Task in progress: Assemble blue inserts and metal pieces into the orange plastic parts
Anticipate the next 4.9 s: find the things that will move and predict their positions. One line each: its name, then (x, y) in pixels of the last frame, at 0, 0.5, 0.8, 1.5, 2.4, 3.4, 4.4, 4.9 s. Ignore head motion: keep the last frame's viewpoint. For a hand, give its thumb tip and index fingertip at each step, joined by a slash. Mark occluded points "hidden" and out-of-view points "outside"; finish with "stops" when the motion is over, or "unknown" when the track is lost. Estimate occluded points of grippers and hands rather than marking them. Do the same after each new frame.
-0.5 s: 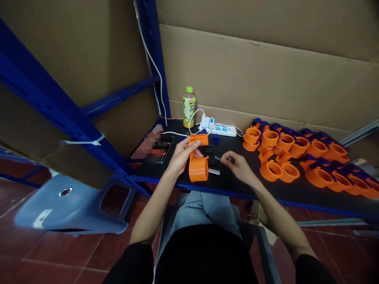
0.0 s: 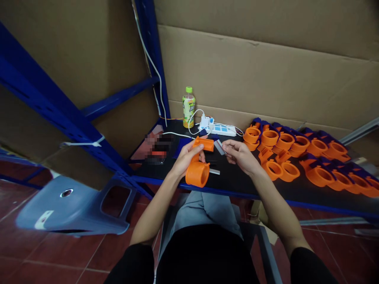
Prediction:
small metal blade strip: (219, 147) (223, 146) (219, 148) (202, 138) (205, 138) (200, 137) hidden hidden
small blue plastic insert: (214, 138) (214, 138) (214, 138) (214, 138) (220, 142) (219, 144) (220, 142) (218, 136)
left hand: (205, 145)/(207, 138) (206, 147)/(208, 137) (212, 152)/(211, 141) (203, 140)/(203, 144) (205, 142)/(204, 147) (202, 140)/(200, 142) (197, 137)/(197, 142) (200, 138)/(200, 141)
right hand: (221, 147)/(222, 149) (224, 147)/(225, 150) (224, 148)/(225, 151) (221, 137)/(218, 135) (220, 144)/(223, 144) (214, 147)/(212, 144) (220, 142)/(212, 136) (217, 137)/(214, 134)

